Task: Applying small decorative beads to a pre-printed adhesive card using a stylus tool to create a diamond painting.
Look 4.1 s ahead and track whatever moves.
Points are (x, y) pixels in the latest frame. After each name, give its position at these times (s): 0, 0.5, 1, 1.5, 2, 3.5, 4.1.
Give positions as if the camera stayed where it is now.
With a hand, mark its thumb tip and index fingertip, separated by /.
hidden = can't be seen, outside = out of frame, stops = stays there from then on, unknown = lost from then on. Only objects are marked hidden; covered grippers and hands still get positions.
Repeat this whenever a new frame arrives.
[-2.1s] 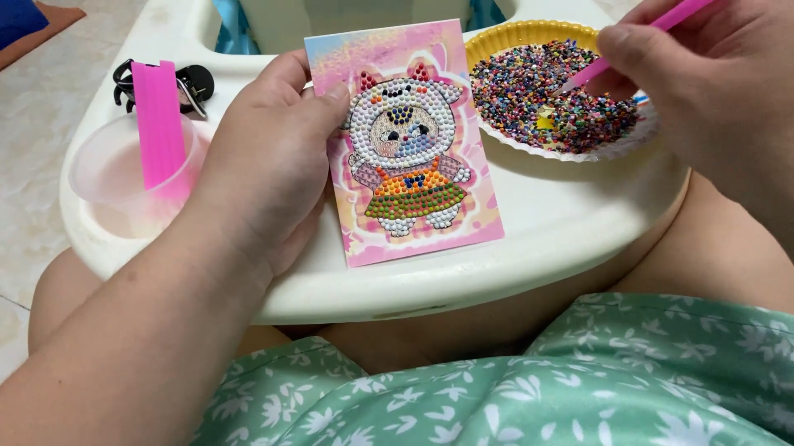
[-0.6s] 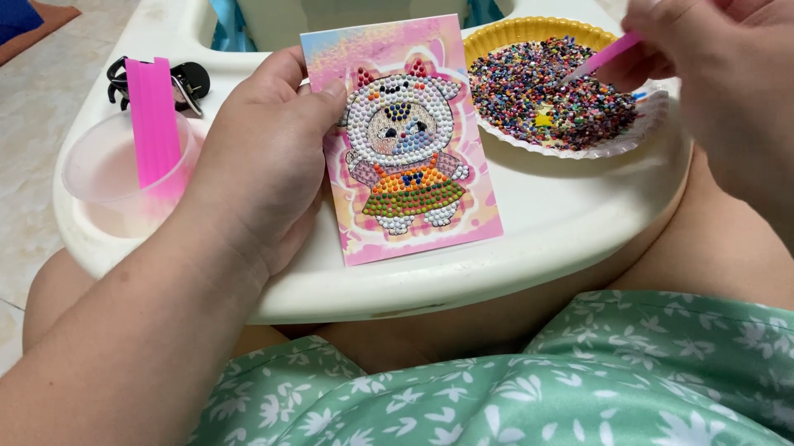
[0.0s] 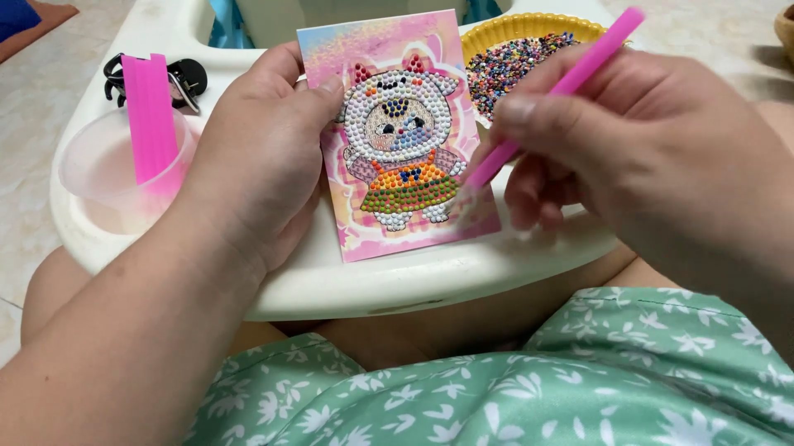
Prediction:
pink stylus pen: (551, 99) (519, 124) (538, 121) (566, 147) (581, 146) (545, 173) (538, 124)
left hand: (355, 90)/(367, 50) (346, 85)/(365, 50) (357, 90)/(369, 50) (351, 84)/(365, 47) (343, 88)/(363, 48) (355, 80)/(368, 45) (340, 78)/(356, 40)
right hand: (504, 110)/(503, 136) (481, 138)/(476, 156) (499, 136)/(476, 176) (520, 166)/(513, 179) (539, 146)/(529, 188) (501, 179)/(496, 202) (474, 119)/(463, 101)

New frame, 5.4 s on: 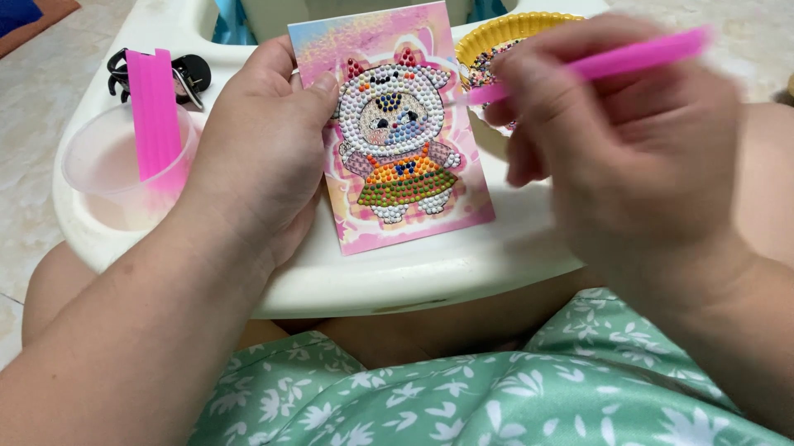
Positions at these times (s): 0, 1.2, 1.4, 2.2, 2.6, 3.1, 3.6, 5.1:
pink stylus pen: (581, 71) (682, 43) (659, 46) (636, 55) (642, 50) (638, 53) (635, 54) (544, 164)
right hand: (515, 55)/(510, 73) (649, 53)/(627, 49) (620, 56)/(608, 57) (590, 57)/(581, 79) (601, 51)/(595, 74) (599, 52)/(589, 78) (631, 27)/(611, 48) (502, 176)/(491, 204)

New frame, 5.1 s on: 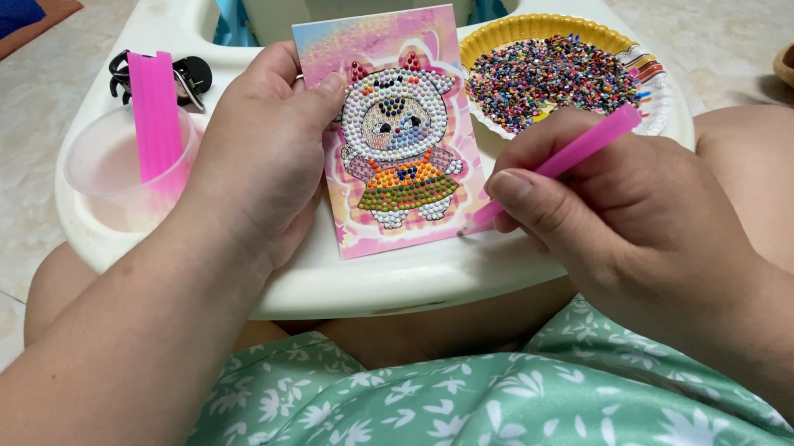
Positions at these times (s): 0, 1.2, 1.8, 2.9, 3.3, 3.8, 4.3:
pink stylus pen: (550, 171) (515, 114) (512, 113) (647, 15) (596, 25) (600, 26) (623, 19)
right hand: (507, 183)/(495, 210) (460, 112)/(458, 97) (461, 107)/(455, 118) (645, 9)/(619, 38) (583, 14)/(563, 45) (589, 13)/(567, 50) outside/(626, 34)

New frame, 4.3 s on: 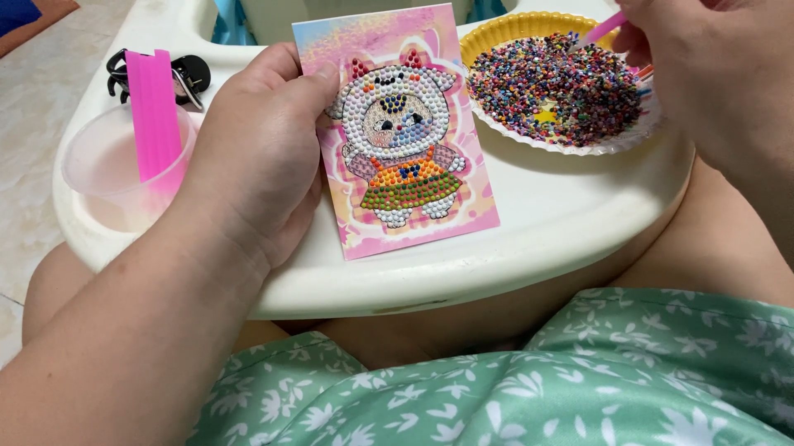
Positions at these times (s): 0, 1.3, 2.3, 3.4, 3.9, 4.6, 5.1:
pink stylus pen: (620, 17) (646, 19) (678, 27) (605, 110) (574, 128) (547, 143) (538, 157)
right hand: outside/(624, 33) outside/(650, 31) (706, 8)/(664, 35) (601, 65)/(523, 146) (574, 84)/(510, 155) (533, 124)/(489, 159) (517, 144)/(485, 180)

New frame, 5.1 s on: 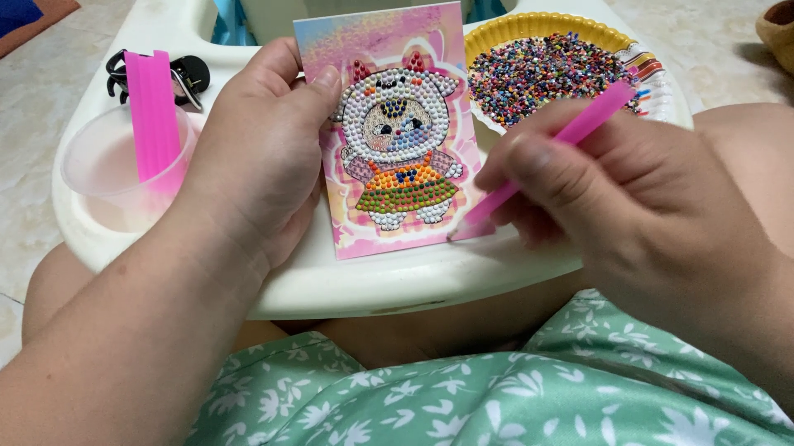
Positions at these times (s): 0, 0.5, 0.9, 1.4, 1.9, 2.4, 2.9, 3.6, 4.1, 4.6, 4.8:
pink stylus pen: (541, 161) (509, 120) (511, 109) (505, 109) (538, 88) outside outside outside outside (626, 0) (630, 10)
left hand: (350, 78)/(360, 50) (349, 77)/(361, 45) (349, 77)/(361, 53) (350, 75)/(360, 46) (351, 75)/(363, 47) (349, 75)/(367, 39) (352, 92)/(376, 44) stops
right hand: (520, 147)/(487, 184) (455, 122)/(455, 116) (466, 105)/(459, 104) (462, 107)/(452, 105) (496, 80)/(484, 80) outside/(680, 23) outside/(677, 24) outside (585, 8)/(578, 21) (609, 37)/(592, 44) outside

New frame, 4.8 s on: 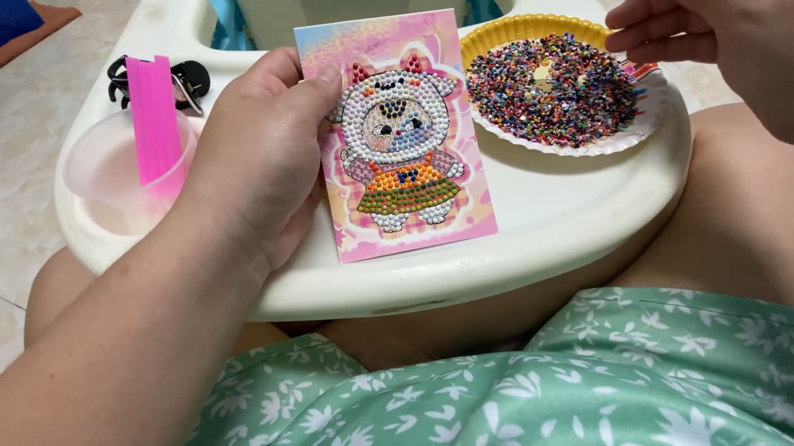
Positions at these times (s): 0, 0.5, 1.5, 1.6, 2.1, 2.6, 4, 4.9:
pink stylus pen: (614, 15) (625, 40) (597, 31) (598, 28) (600, 24) (560, 126) (565, 142) (599, 101)
right hand: outside (597, 46)/(572, 50) (643, 33)/(584, 31) (632, 29)/(577, 42) outside/(593, 43) (493, 159)/(512, 167) (511, 170)/(512, 186) (509, 120)/(499, 110)

